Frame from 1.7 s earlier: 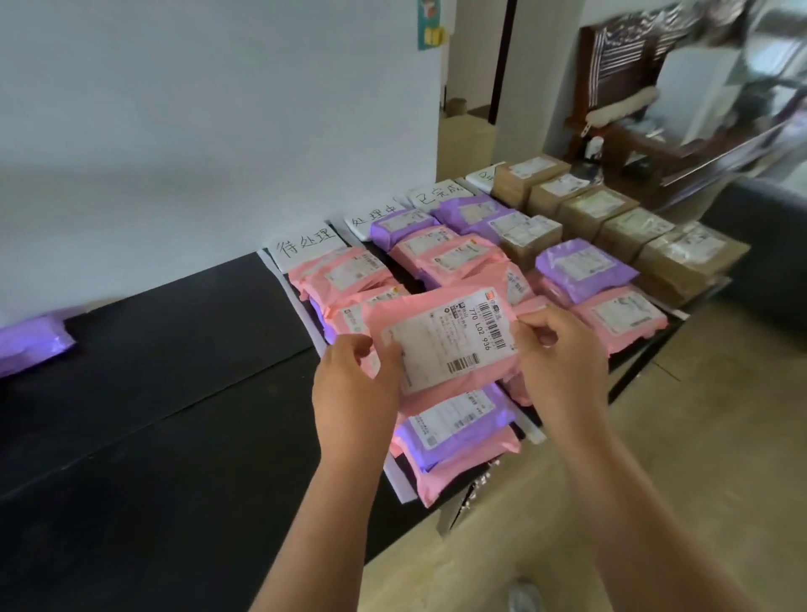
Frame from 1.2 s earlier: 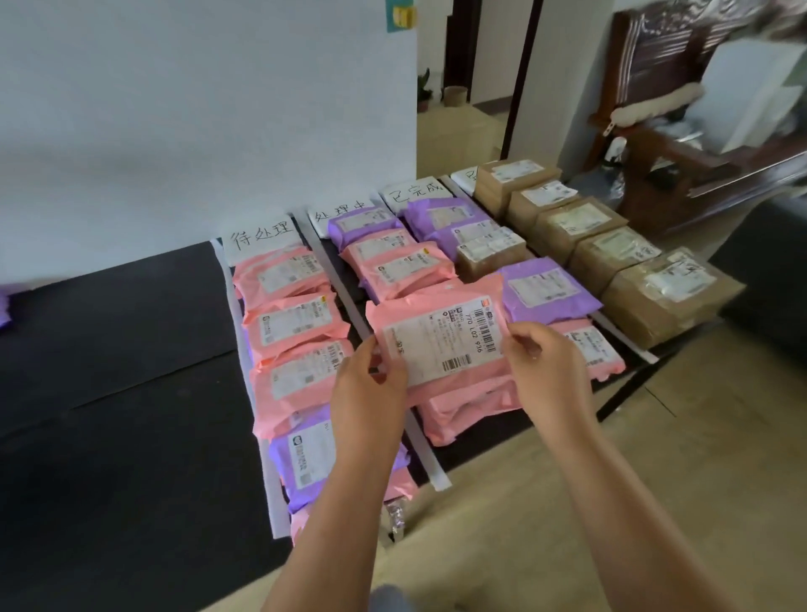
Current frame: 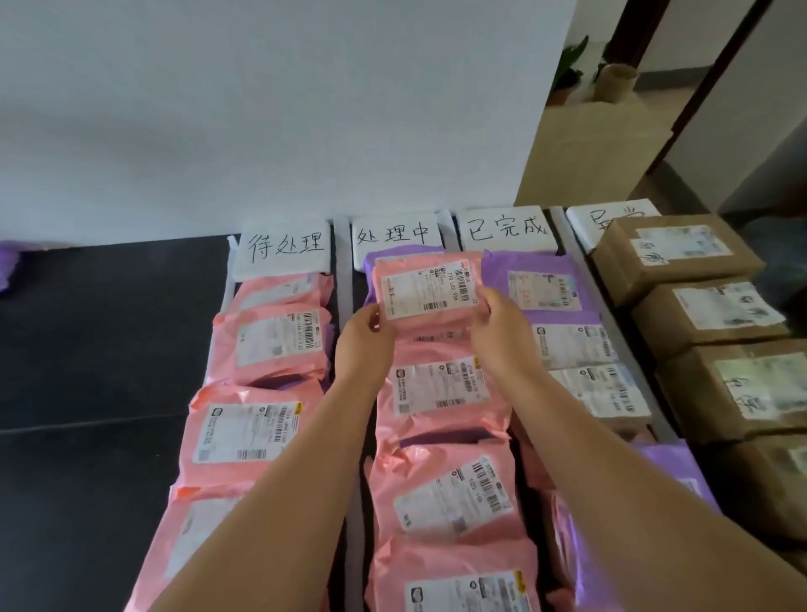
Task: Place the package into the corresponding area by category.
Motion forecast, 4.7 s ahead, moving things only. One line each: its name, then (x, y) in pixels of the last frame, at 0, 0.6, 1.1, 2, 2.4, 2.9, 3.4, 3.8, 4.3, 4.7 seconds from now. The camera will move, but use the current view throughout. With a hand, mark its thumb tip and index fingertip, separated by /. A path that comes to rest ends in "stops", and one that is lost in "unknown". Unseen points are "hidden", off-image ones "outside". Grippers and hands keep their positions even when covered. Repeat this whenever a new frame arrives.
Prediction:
purple mailer package: (6, 265) (6, 265) (6, 265) (6, 265) (6, 265) (6, 265) (6, 265) (6, 265) outside outside
left hand: (385, 323)/(391, 308) (394, 334)/(382, 312) (286, 407)/(265, 360) outside outside outside outside outside outside outside
right hand: (479, 312)/(477, 286) (467, 314)/(467, 286) (370, 373)/(369, 340) outside outside outside outside outside outside/(4, 291) outside

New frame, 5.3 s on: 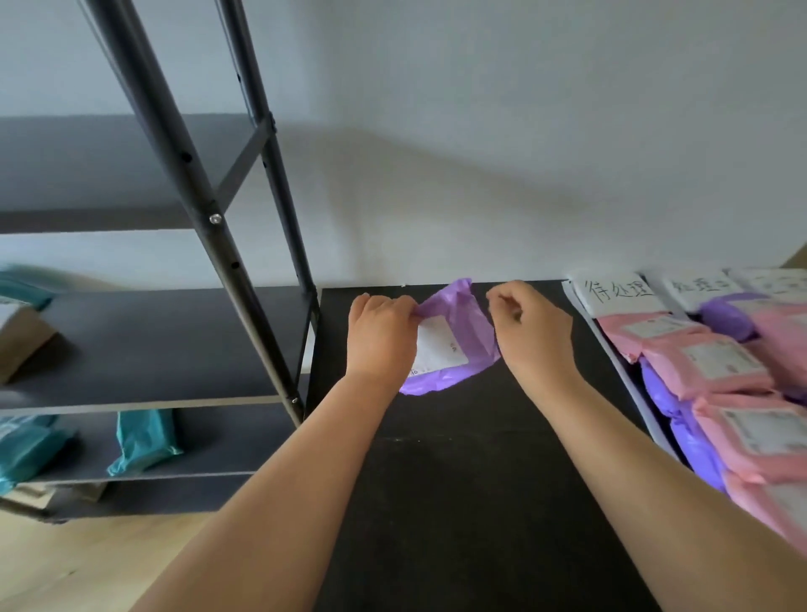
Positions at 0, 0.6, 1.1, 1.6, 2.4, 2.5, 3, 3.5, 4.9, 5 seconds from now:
purple mailer package: (440, 339) (656, 407) (796, 453) outside outside outside hidden hidden outside outside
left hand: (409, 308)/(409, 316) (633, 352)/(622, 346) (765, 388)/(744, 374) outside outside outside unknown
right hand: (496, 299)/(489, 299) (733, 336)/(723, 345) outside outside outside outside unknown

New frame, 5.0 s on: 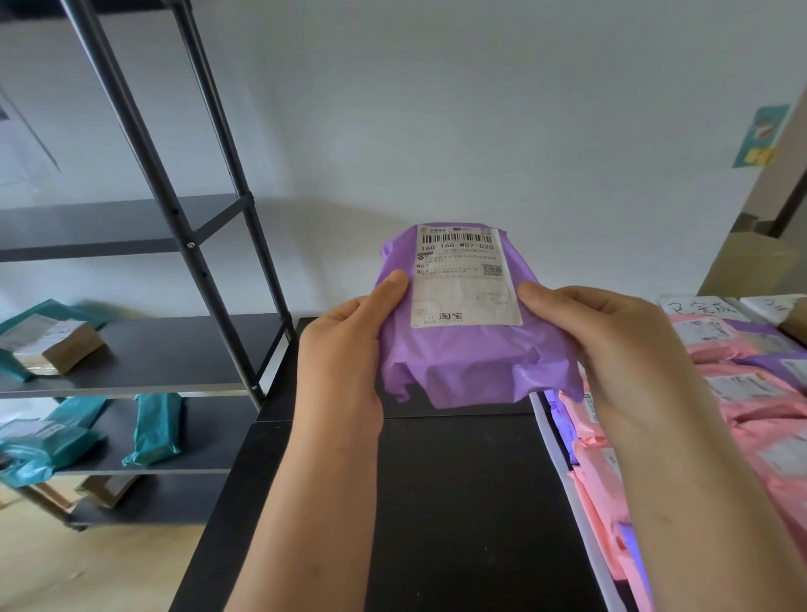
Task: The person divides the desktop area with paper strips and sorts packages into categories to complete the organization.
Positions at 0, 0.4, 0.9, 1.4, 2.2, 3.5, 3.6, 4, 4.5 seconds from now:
purple mailer package: (470, 309) (467, 307) (491, 310) (611, 433) outside outside outside outside outside
left hand: (405, 277)/(415, 310) (406, 285)/(416, 311) (445, 344)/(444, 332) (559, 434)/(557, 432) outside outside outside outside outside
right hand: (522, 285)/(515, 312) (519, 295)/(513, 314) (549, 362)/(542, 357) (677, 502)/(676, 505) outside outside outside outside outside

